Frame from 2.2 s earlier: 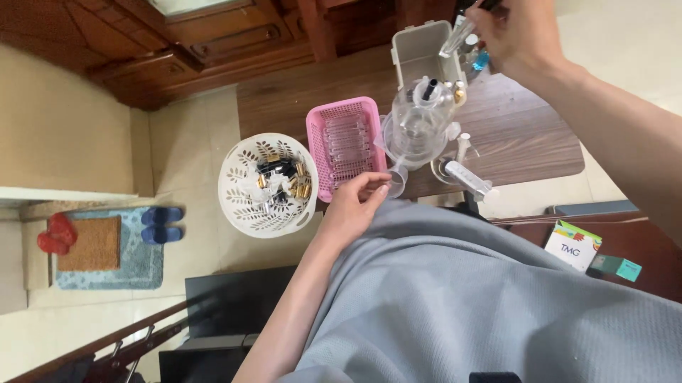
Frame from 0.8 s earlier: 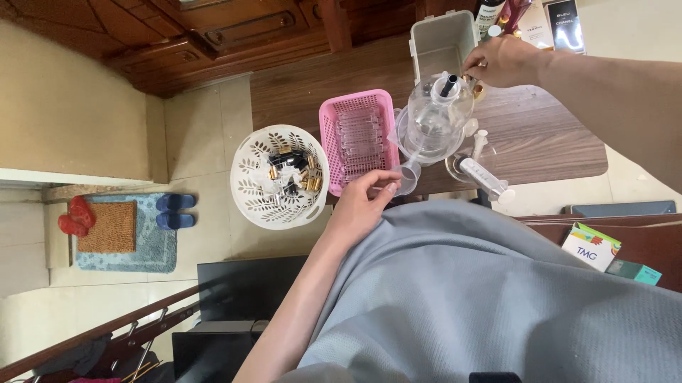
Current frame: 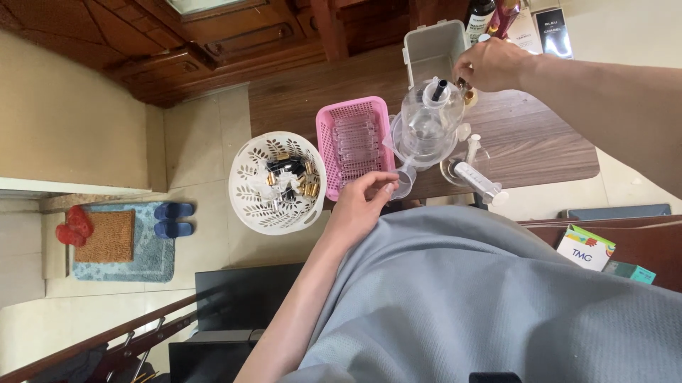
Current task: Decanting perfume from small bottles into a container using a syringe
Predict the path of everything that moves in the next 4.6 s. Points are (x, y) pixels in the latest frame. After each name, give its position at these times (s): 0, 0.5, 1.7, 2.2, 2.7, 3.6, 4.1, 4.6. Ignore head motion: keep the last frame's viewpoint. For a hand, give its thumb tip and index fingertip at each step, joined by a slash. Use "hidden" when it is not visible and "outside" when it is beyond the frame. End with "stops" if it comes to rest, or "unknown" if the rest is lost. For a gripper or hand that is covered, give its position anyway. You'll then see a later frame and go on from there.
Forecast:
large plastic syringe: (478, 182) (478, 182) (479, 177) (508, 169) (590, 137) (631, 64) (638, 61) (632, 64)
left hand: (391, 190)/(398, 180) (387, 192)/(395, 181) (386, 192)/(395, 180) (393, 160)/(404, 152) (483, 96)/(468, 42) (464, 93)/(478, 70) (469, 91)/(473, 67) (468, 91)/(479, 68)
right hand: (468, 68)/(462, 78) (475, 69)/(468, 66) (481, 182)/(505, 171) (505, 161)/(521, 161) (607, 114)/(608, 121) outside/(681, 11) outside outside

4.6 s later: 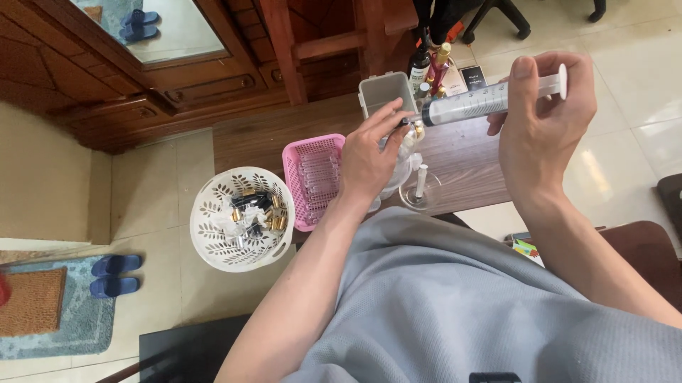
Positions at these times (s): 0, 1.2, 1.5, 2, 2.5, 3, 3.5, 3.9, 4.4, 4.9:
large plastic syringe: (487, 101) (437, 155) (436, 151) (431, 147) (425, 151) (426, 158) (432, 152) (434, 153) (432, 154) (433, 160)
left hand: (407, 131)/(413, 114) (417, 138)/(407, 113) (411, 135)/(407, 113) (421, 138)/(423, 101) (427, 131)/(415, 143) (426, 130)/(418, 132) (420, 138)/(416, 140) (423, 135)/(413, 144) (420, 133)/(408, 144) (426, 134)/(402, 145)
right hand: (518, 59)/(531, 67) (401, 145)/(402, 154) (401, 125)/(407, 162) (394, 118)/(398, 154) (388, 119)/(398, 165) (373, 151)/(373, 169) (388, 130)/(393, 157) (394, 115)/(402, 164) (392, 111)/(406, 168) (397, 116)/(403, 172)

